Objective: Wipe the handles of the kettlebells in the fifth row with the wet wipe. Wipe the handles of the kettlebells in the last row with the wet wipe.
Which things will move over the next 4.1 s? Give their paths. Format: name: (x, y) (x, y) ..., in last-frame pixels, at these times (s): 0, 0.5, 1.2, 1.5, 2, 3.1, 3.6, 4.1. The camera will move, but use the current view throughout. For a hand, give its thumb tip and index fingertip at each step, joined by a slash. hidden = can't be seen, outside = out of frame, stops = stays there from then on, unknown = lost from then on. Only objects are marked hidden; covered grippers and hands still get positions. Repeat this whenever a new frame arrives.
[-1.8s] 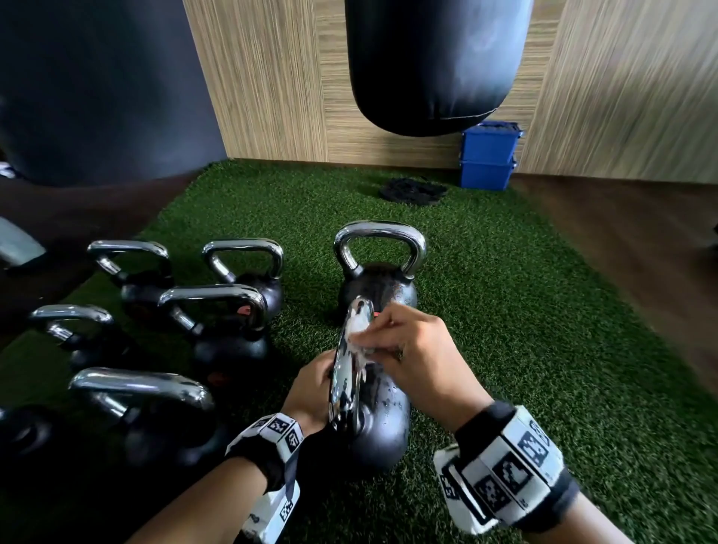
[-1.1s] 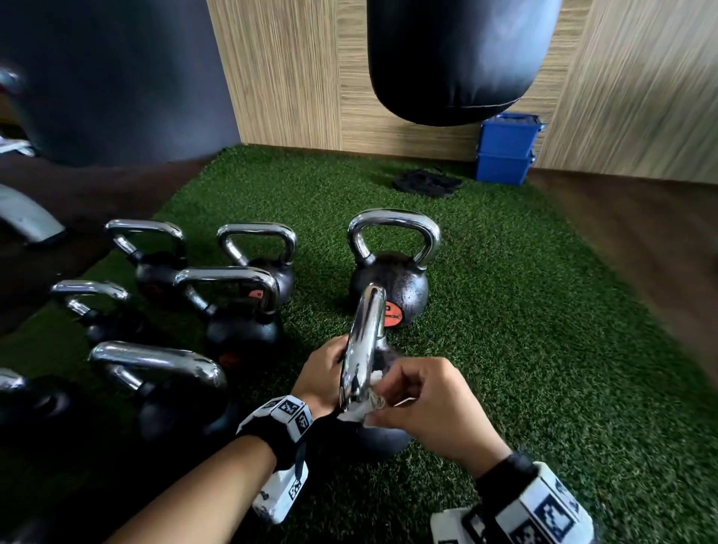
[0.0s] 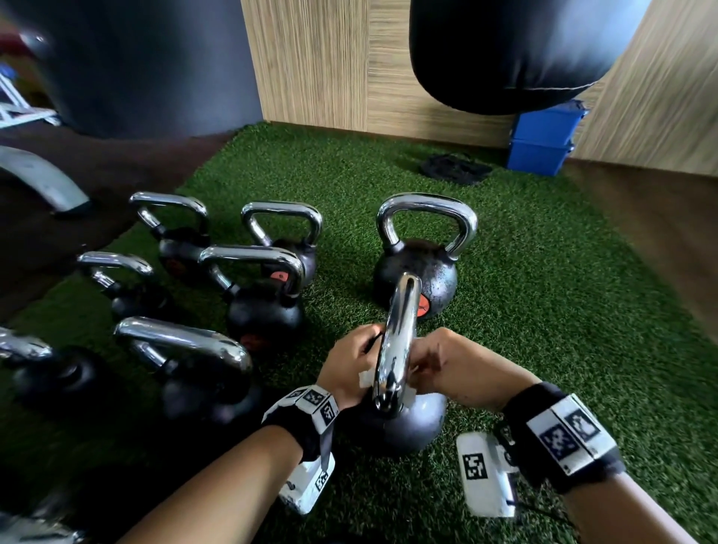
white wet wipe: (369, 377) (378, 322) (388, 317) (391, 315) hidden (466, 333) (472, 329) (480, 208)
black kettlebell with chrome handle: (396, 387) (402, 386) (405, 388) (404, 388) (393, 384) (400, 374) (403, 382) (407, 345)
left hand: (390, 346)/(391, 331) (382, 341)/(386, 341) (387, 333)/(391, 328) (384, 334)/(394, 328) (389, 283)/(437, 241) (376, 307)/(363, 293) (366, 331)/(355, 310) (370, 251)/(391, 243)
right hand: (408, 385)/(396, 385) (389, 351)/(381, 338) (397, 301)/(405, 311) (405, 316)/(415, 330) (407, 372)/(395, 376) (453, 341)/(451, 316) (468, 347)/(455, 323) (477, 224)/(464, 215)

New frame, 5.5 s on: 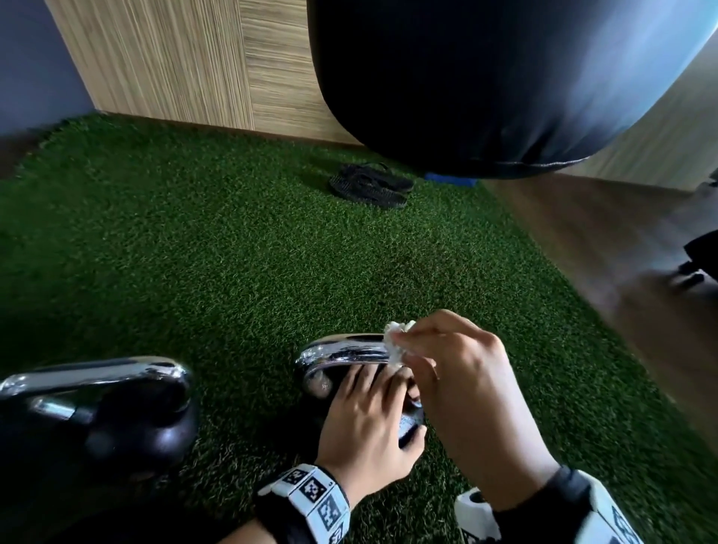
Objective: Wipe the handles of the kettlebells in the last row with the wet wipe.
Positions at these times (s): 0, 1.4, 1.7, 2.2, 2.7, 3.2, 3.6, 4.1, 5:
white wet wipe: (395, 339) (444, 412) (437, 411) (386, 337) (369, 338) (295, 353) (302, 397) (326, 369) (357, 331)
black kettlebell with chrome handle: (361, 387) (373, 409) (378, 428) (378, 428) (381, 425) (369, 421) (368, 416) (373, 422) (361, 413)
left hand: (416, 429)/(401, 378) (402, 423)/(409, 360) (427, 377)/(435, 378) (384, 330)/(386, 299) (359, 358)/(358, 325) (289, 359)/(288, 347) (299, 394)/(298, 380) (333, 366)/(320, 363) (356, 321)/(357, 321)
right hand: (414, 360)/(394, 354) (447, 428)/(445, 406) (448, 427)/(459, 394) (444, 392)/(466, 352) (393, 405)/(406, 378) (391, 404)/(406, 378) (392, 404)/(407, 380) (421, 456)/(425, 432) (358, 404)/(380, 357)

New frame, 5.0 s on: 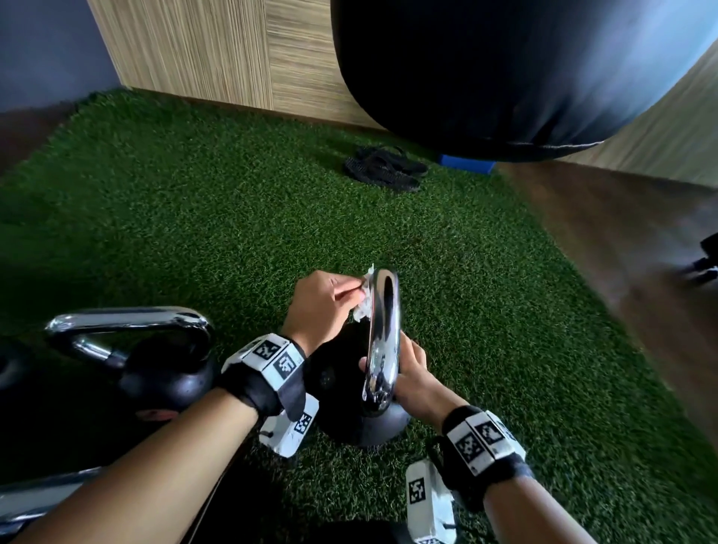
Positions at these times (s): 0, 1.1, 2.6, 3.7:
white wet wipe: (365, 297) (361, 372) (389, 327) (391, 319)
black kettlebell with chrome handle: (365, 370) (369, 372) (379, 381) (368, 370)
left hand: (364, 288)/(364, 289) (362, 368)/(368, 347) (365, 322)/(376, 290) (373, 404)/(357, 335)
right hand: (362, 364)/(384, 326) (368, 372)/(387, 323) (398, 337)/(403, 307) (389, 320)/(391, 317)

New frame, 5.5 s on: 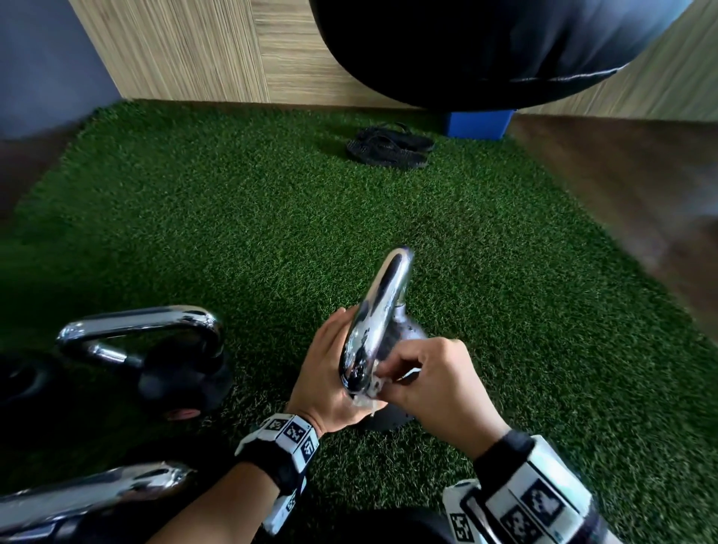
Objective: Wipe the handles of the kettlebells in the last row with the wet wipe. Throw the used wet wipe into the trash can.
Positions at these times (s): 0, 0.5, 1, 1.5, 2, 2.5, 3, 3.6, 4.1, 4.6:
white wet wipe: (370, 390) (381, 382) (381, 358) (400, 304) (411, 277) (416, 271) (421, 265) (432, 287) (457, 303) hidden
black kettlebell with chrome handle: (376, 353) (375, 352) (377, 354) (378, 354) (381, 353) (383, 351) (387, 357) (368, 341) (385, 336) (385, 336)
right hand: (375, 392)/(385, 377) (376, 363)/(361, 361) (374, 359)/(356, 349) (382, 325)/(385, 304) (398, 291)/(414, 278) (398, 281)/(407, 287) (409, 268)/(391, 222) (424, 288)/(417, 258) (471, 291)/(460, 265) unknown

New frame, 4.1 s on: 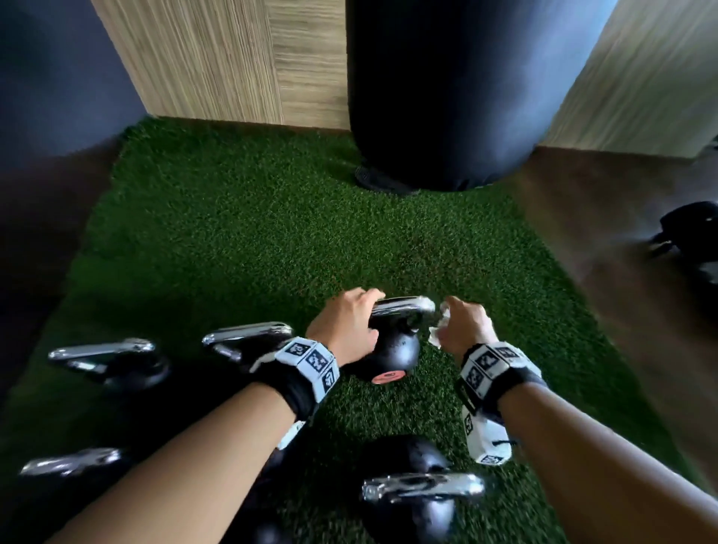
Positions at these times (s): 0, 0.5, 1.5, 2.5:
white wet wipe: (439, 328) outside hidden hidden
left hand: (374, 327)/(382, 293) (576, 9)/outside unknown
right hand: (446, 322)/(441, 306) outside unknown

